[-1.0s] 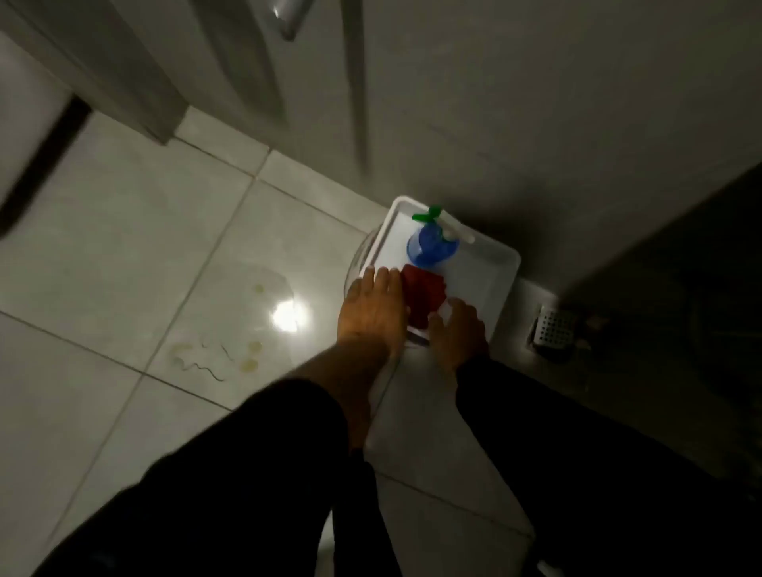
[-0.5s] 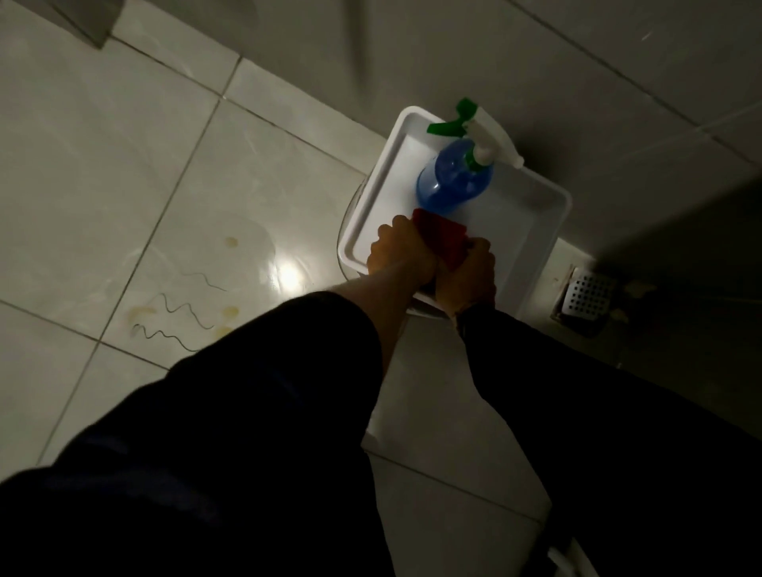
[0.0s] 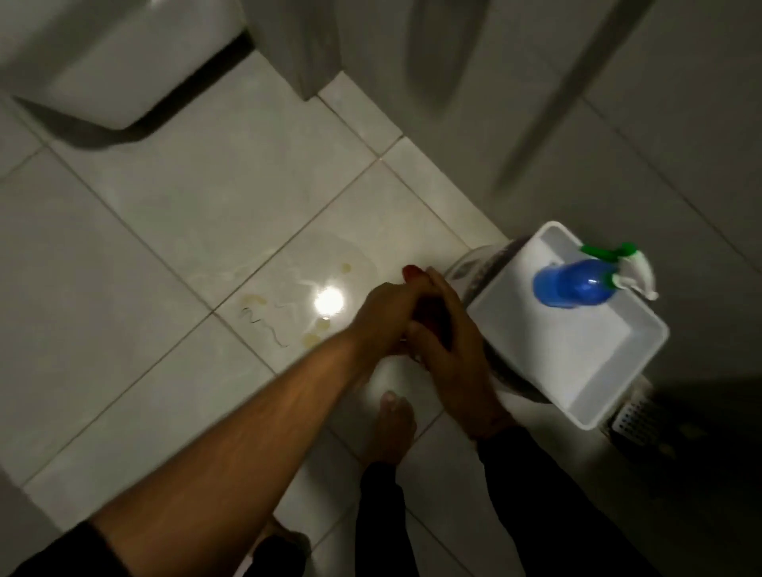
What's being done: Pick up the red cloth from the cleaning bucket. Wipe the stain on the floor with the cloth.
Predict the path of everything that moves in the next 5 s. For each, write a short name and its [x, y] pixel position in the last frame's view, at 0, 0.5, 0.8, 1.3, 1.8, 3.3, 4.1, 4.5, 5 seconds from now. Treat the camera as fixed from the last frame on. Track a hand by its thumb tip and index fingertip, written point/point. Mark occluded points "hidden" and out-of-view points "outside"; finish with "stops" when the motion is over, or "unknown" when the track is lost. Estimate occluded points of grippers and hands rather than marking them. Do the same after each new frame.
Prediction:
red cloth: [425, 307] [276, 305] [258, 303] [252, 338] [289, 345] [312, 276] [340, 282] [229, 312] [259, 257]
left hand: [431, 288]/[439, 305] [221, 347]/[207, 344] [232, 359]/[201, 347] [227, 361]/[198, 348] stops
right hand: [409, 323]/[426, 273] [263, 293]/[271, 287] [259, 313]/[250, 287] [253, 344]/[240, 321] [290, 358]/[282, 336] [301, 284]/[307, 259] [328, 280]/[346, 257] [231, 333]/[225, 314] [253, 264]/[258, 240]

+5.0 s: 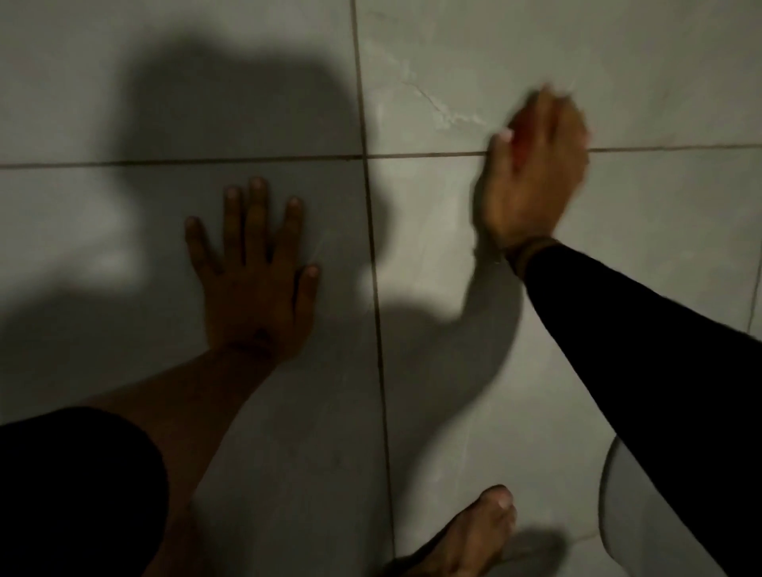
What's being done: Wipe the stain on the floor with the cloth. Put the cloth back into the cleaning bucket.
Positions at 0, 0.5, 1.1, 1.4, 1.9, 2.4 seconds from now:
red cloth: [533, 134] [519, 351] [437, 356] [577, 537] outside outside
left hand: [306, 264]/[283, 199] [307, 267]/[287, 201] [312, 269]/[289, 203] [535, 406]/[493, 410] outside outside
right hand: [505, 135]/[547, 100] [504, 340]/[536, 309] [405, 364]/[431, 324] [657, 524]/[572, 457] outside outside

